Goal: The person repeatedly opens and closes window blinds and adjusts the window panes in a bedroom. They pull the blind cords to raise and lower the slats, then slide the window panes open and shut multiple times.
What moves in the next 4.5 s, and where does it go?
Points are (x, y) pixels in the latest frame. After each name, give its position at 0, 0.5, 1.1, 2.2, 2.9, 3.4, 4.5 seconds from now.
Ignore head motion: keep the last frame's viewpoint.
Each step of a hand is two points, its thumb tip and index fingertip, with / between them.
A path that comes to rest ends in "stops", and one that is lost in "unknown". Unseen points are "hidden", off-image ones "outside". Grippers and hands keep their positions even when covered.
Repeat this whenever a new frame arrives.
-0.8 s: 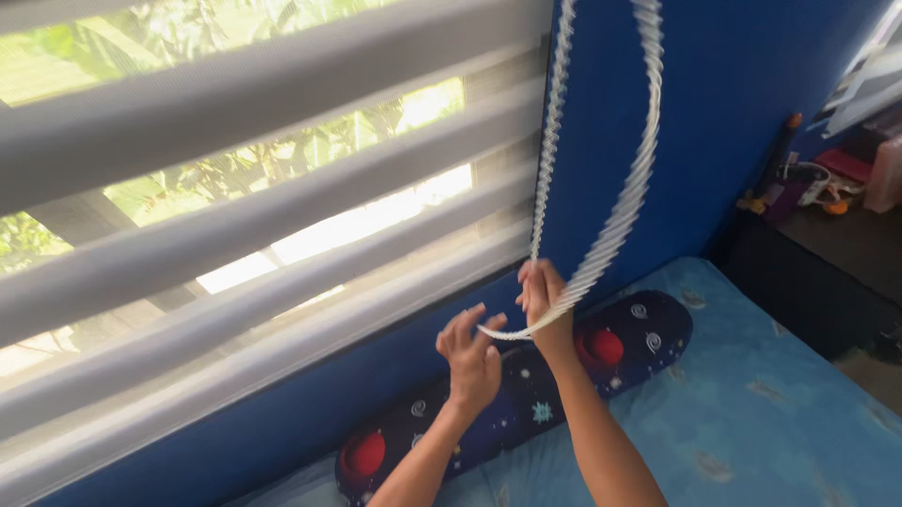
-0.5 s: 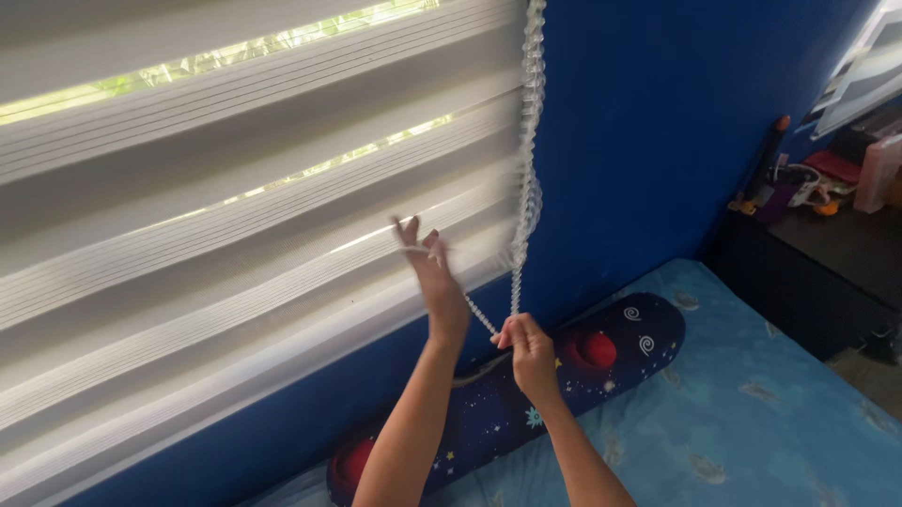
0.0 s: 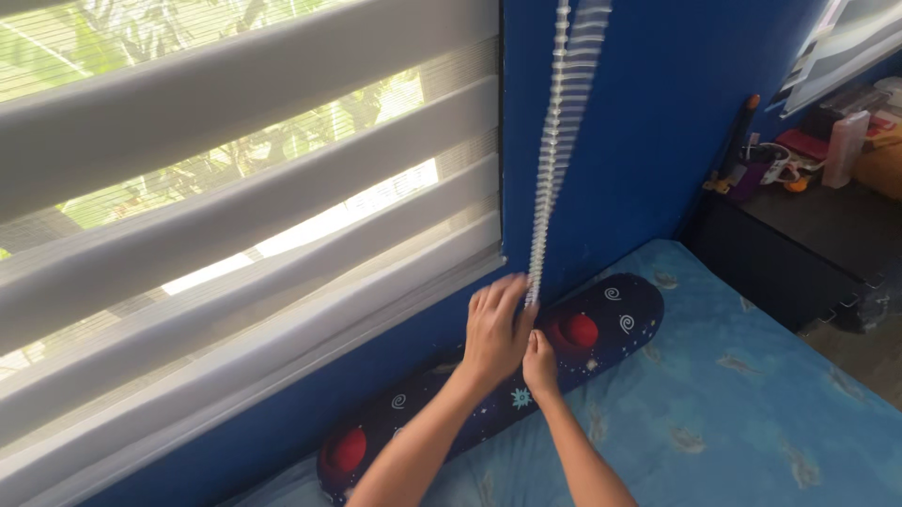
white beaded blind cord: (550, 162) (555, 181) (546, 180) (551, 167) (551, 167) hidden hidden
white zebra window blind: (247, 204) (270, 206) (267, 200) (282, 231) (282, 231) hidden hidden
left hand: (530, 307)/(524, 281) (557, 172)/(546, 146) (553, 267)/(544, 252) (536, 369)/(514, 329) outside/(636, 488) outside (848, 439)/(851, 443)
right hand: (530, 329)/(525, 329) (535, 350)/(531, 356) (522, 367)/(521, 367) (549, 298)/(575, 264) outside outside outside

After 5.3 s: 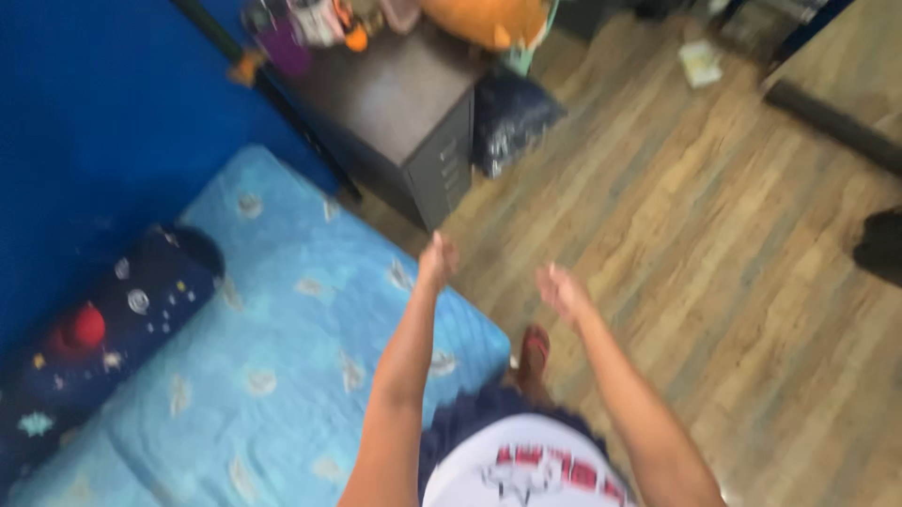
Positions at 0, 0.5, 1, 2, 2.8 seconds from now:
dark gray top desk drawer: (441, 142) (441, 142) (441, 142) (493, 113) (505, 116)
left hand: (438, 228)/(458, 241) (469, 197)/(462, 197) (444, 156)/(446, 131) (477, 76)/(477, 67) (468, 75)/(477, 62)
right hand: (551, 268)/(539, 268) (529, 200)/(519, 202) (520, 158)/(513, 159) (515, 139)/(513, 138) (543, 149)/(539, 149)

